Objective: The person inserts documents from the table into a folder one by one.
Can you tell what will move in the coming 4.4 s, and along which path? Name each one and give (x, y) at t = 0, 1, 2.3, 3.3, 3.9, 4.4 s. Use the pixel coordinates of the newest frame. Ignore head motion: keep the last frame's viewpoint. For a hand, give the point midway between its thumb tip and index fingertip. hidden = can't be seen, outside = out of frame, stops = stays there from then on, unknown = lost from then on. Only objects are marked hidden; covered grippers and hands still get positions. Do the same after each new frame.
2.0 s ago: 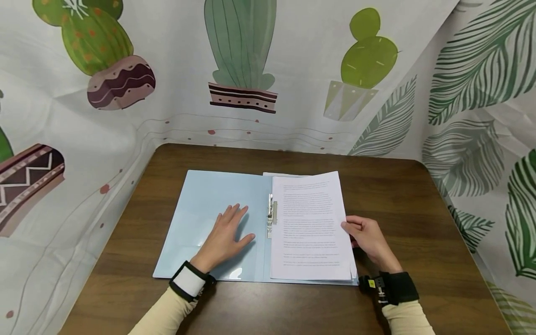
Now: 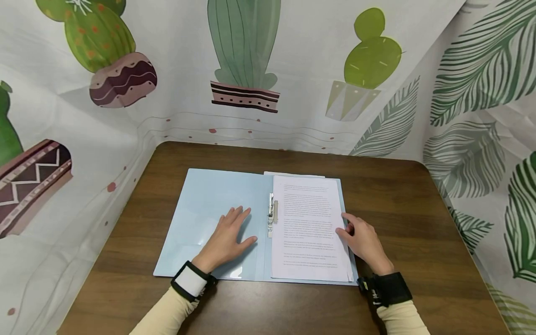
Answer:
right hand: (336, 222) (329, 183) (306, 175) stops

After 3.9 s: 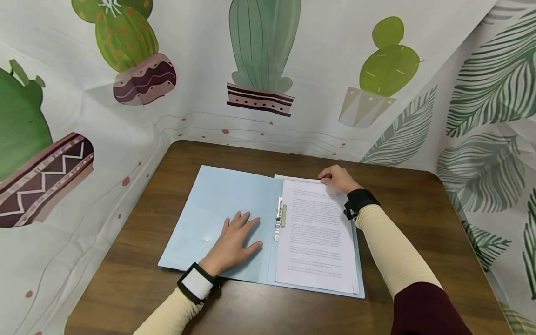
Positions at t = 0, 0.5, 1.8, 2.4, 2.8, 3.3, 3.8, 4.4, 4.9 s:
sheet with black technical drawing: (307, 179) (307, 179) (307, 179) (308, 181) (306, 179) (302, 178) (304, 174) (317, 167) (328, 161)
right hand: (316, 179) (317, 180) (317, 182) (317, 181) (316, 178) (317, 175) (321, 166) (333, 151) (348, 135)

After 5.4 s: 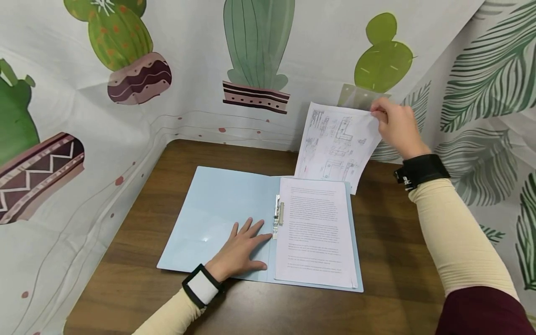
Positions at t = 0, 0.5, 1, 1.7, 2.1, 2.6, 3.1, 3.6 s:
sheet with black technical drawing: (337, 147) (366, 128) (383, 129) (378, 173) (371, 196) (360, 209) (349, 216) (336, 221)
right hand: (370, 111) (410, 92) (442, 96) (420, 127) (401, 147) (379, 160) (365, 165) (349, 171)

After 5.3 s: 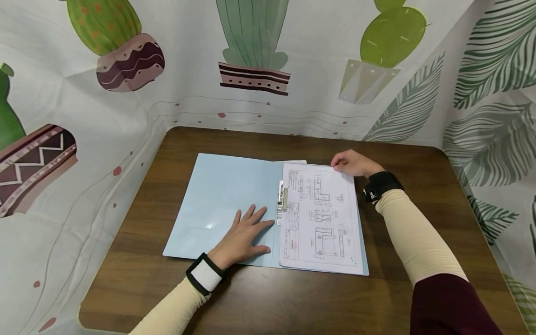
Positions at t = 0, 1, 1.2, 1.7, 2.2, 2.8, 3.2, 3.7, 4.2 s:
right hand: (330, 167) (329, 169) (328, 171) (328, 170) (328, 153) (312, 152) (305, 157) (300, 158) (299, 163)

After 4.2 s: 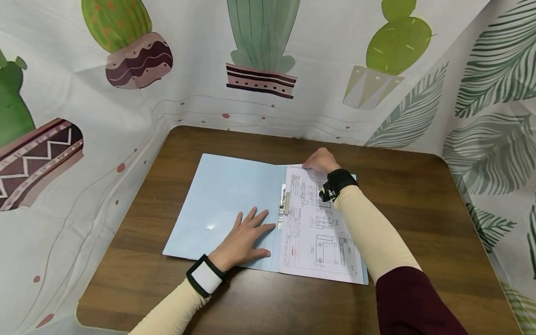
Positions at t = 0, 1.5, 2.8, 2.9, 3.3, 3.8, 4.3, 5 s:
drawing sheet with red stamps: (295, 166) (291, 159) (294, 152) (296, 151) (304, 145) (316, 139) (340, 122) (380, 129)
white sheet of printed text: hidden (239, 156) (245, 152) (247, 151) (265, 152) stops
right hand: (302, 165) (312, 150) (314, 137) (315, 134) (323, 121) (339, 108) (374, 86) (426, 95)

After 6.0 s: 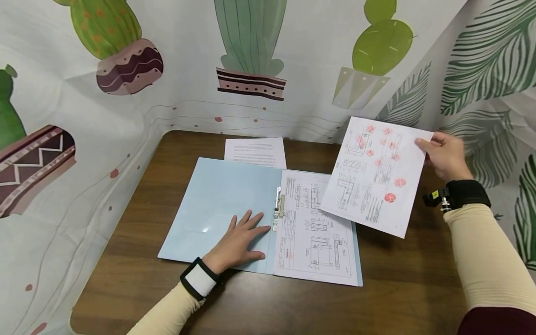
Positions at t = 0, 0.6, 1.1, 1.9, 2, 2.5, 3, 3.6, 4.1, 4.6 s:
drawing sheet with red stamps: (375, 174) (366, 194) (348, 206) (323, 220) (322, 221) (319, 223) stops
right hand: (412, 139) (395, 157) (372, 165) (342, 177) (342, 177) (338, 179) stops

